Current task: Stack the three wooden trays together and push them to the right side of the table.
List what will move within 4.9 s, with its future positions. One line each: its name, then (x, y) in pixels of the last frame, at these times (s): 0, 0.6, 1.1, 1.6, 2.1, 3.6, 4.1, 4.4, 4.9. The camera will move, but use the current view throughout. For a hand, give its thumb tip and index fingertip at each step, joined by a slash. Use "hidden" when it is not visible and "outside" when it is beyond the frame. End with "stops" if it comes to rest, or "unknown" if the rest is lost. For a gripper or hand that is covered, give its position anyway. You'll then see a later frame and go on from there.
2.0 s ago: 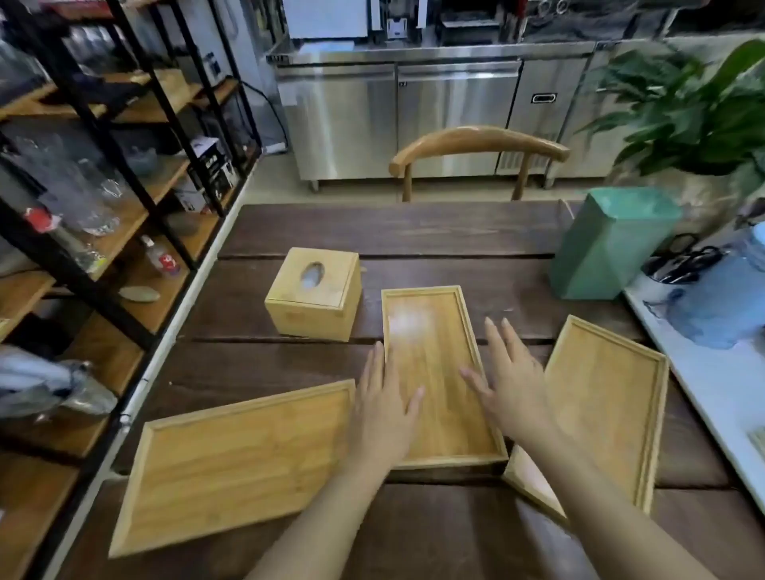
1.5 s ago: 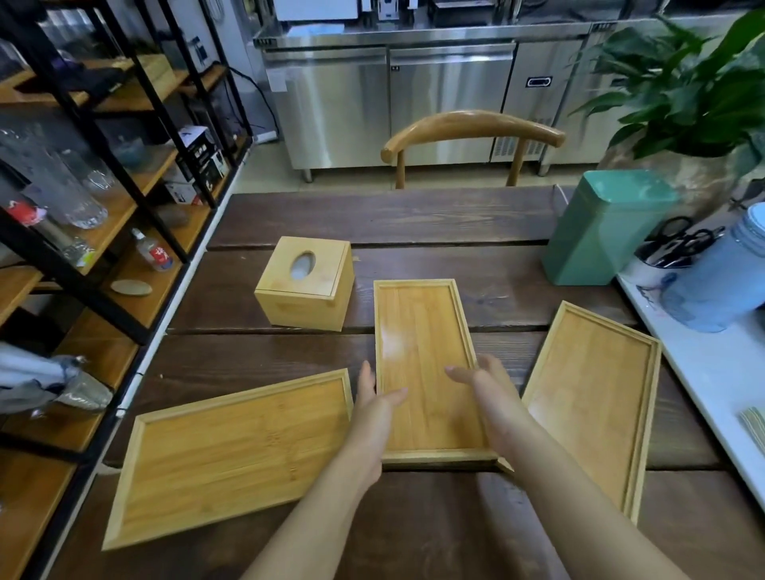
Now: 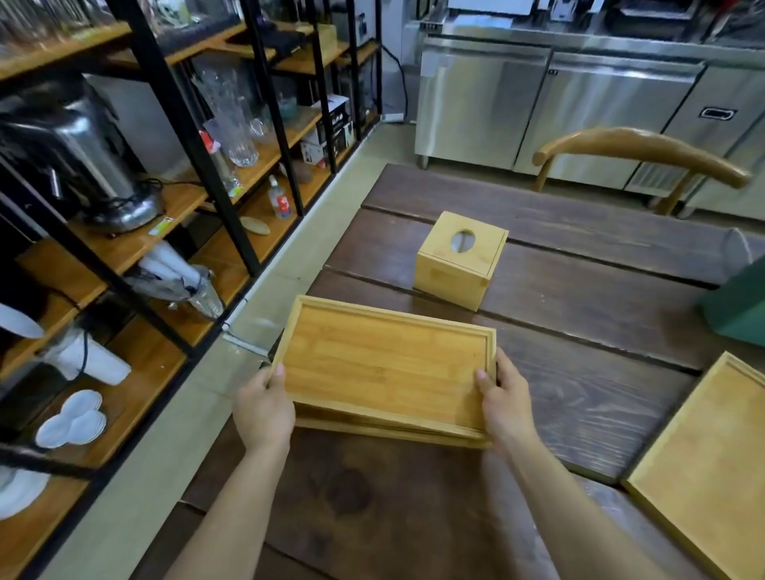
wooden tray: (386, 366) (391, 379) (419, 389) (572, 360) (725, 417) outside outside outside outside
wooden tray: (371, 426) (371, 426) (398, 448) hidden hidden (715, 543) (724, 545) outside hidden
wooden tray: (711, 472) (711, 472) (711, 472) (711, 472) (711, 472) (711, 472) (627, 538) (688, 566) outside
left hand: (276, 362)/(293, 375) (304, 379)/(299, 391) (347, 359)/(331, 376) (490, 323)/(482, 318) (683, 383)/(665, 366) (697, 443)/(700, 416) (707, 446)/(697, 413) (741, 469)/(716, 424) outside/(759, 436)
right hand: (477, 371)/(475, 346) (478, 380)/(488, 349) (508, 402)/(519, 371) (654, 432)/(629, 405) outside outside outside outside outside

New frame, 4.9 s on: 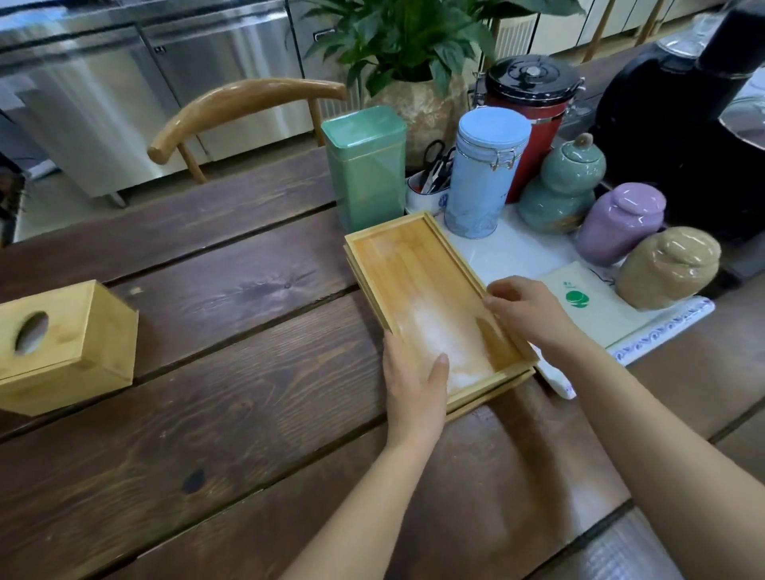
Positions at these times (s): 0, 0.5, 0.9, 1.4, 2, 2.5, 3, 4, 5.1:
left hand: (446, 353)/(391, 321) (477, 405)/(422, 330) (476, 401)/(420, 326) (476, 403)/(421, 331) (477, 403)/(416, 328) (478, 409)/(404, 344) (469, 404)/(404, 347) (380, 298)/(360, 288) (305, 321)/(270, 302)
right hand: (482, 297)/(485, 286) (484, 399)/(463, 308) (507, 388)/(477, 300) (506, 385)/(487, 300) (508, 386)/(487, 305) (509, 386)/(503, 293) (509, 382)/(504, 292) (513, 385)/(503, 295) (431, 322)/(423, 264)

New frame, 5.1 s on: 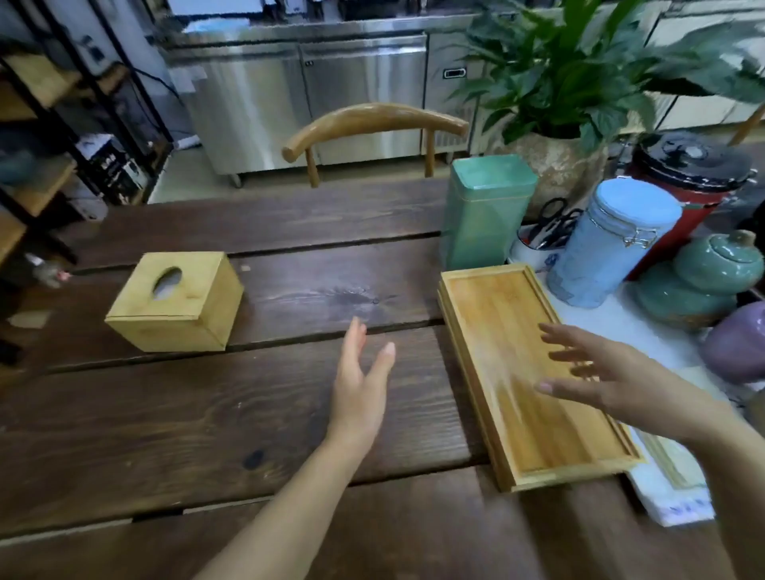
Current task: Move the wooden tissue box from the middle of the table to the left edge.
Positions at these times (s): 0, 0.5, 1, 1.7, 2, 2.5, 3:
wooden tissue box: (177, 300) (177, 300) (156, 302) outside outside outside outside
left hand: (389, 342)/(359, 313) (80, 291)/(63, 281) (121, 296)/(120, 272) outside outside outside unknown
right hand: (530, 388)/(523, 320) (188, 277)/(240, 257) (132, 298)/(171, 279) outside outside outside outside

